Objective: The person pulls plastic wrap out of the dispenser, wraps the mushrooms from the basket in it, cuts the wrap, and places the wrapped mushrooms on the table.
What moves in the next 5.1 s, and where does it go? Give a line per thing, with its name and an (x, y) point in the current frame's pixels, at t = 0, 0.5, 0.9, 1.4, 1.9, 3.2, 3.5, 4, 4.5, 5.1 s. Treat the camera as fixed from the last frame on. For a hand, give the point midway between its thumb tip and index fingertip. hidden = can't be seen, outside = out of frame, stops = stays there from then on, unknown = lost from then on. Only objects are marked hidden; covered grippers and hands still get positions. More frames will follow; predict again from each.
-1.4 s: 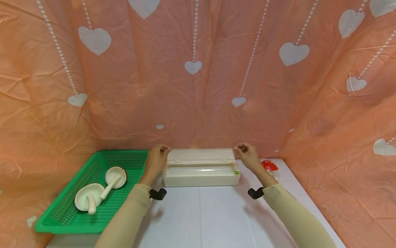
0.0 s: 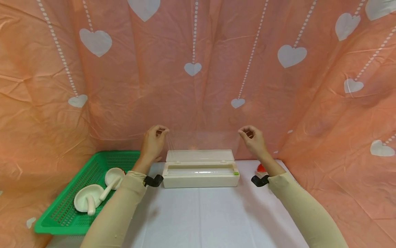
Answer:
clear plastic wrap sheet: (202, 146) (202, 143) (203, 142) (203, 142) (204, 150) (203, 196) (203, 203) (202, 209) (202, 210) (202, 212)
left hand: (166, 130) (164, 124) (164, 121) (164, 122) (162, 137) (169, 203) (169, 216) (167, 234) (167, 237) (166, 240)
right hand: (237, 131) (238, 126) (240, 124) (242, 125) (245, 141) (238, 215) (236, 228) (237, 238) (234, 235) (234, 236)

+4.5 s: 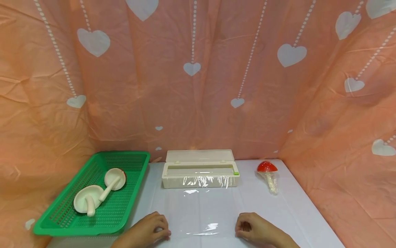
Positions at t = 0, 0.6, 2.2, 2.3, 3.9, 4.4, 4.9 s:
red-capped toy mushroom: (112, 183) (112, 183) (112, 183) (112, 183) hidden hidden (119, 175)
left hand: (167, 238) (166, 241) (157, 201) (149, 193) unknown

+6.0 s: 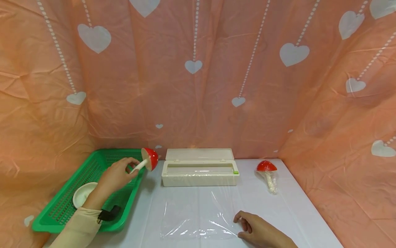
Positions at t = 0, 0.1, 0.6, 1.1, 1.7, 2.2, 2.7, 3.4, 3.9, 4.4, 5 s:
red-capped toy mushroom: (145, 162) (150, 163) (175, 174) (196, 188) (207, 197) (208, 200) stops
left hand: (138, 169) (142, 170) (164, 180) (184, 192) (195, 200) (197, 203) (197, 205) (198, 205) (198, 205) (198, 204) (182, 223)
right hand: (234, 232) (234, 232) (234, 231) (234, 231) (234, 231) (234, 231) (234, 232) (230, 216) (221, 198) (216, 193) (216, 194)

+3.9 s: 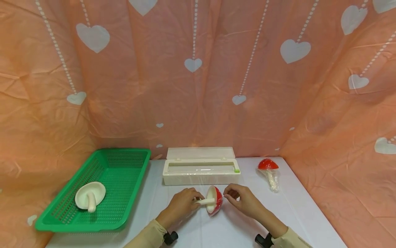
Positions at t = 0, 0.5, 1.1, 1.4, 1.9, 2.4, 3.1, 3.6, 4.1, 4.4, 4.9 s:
clear plastic wrap sheet: (202, 209) (202, 209) (199, 209) (195, 209) (197, 204) (198, 196) (200, 196) (201, 195) (201, 191) (200, 189) (201, 184)
red-capped toy mushroom: (209, 200) (209, 200) (208, 200) (208, 200) (207, 200) (206, 200) (207, 199) (207, 196) (207, 191) (207, 188) (208, 183)
left hand: (199, 203) (199, 203) (183, 222) (171, 235) (173, 213) (178, 191) (189, 205) (190, 202) (189, 198) (188, 193) (189, 188)
right hand: (222, 197) (217, 192) (217, 193) (216, 194) (215, 194) (215, 193) (215, 193) (215, 191) (212, 191) (212, 189) (210, 186)

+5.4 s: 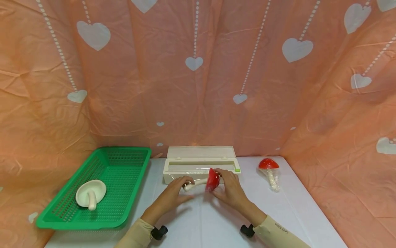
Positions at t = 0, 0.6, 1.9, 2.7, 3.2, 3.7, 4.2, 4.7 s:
clear plastic wrap sheet: (200, 180) (201, 175) (202, 163) (202, 157) (202, 153) (202, 150) stops
red-capped toy mushroom: (207, 180) (207, 176) (208, 158) (208, 151) (208, 146) (208, 142) (209, 139) (209, 138)
left hand: (191, 189) (190, 180) (191, 162) (191, 154) (190, 149) (190, 145) stops
right hand: (210, 181) (210, 177) (212, 158) (212, 151) (213, 147) (213, 143) (213, 140) (214, 139)

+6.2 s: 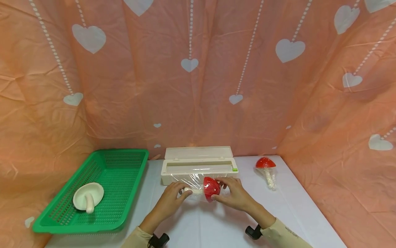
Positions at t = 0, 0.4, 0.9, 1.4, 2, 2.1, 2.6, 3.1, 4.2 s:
left hand: (189, 191) (190, 189) (190, 188) (188, 192) (186, 197) (186, 197) (186, 196) (186, 196) (204, 174)
right hand: (210, 189) (212, 181) (209, 185) (207, 188) (203, 190) (203, 189) (205, 187) (209, 186) (230, 173)

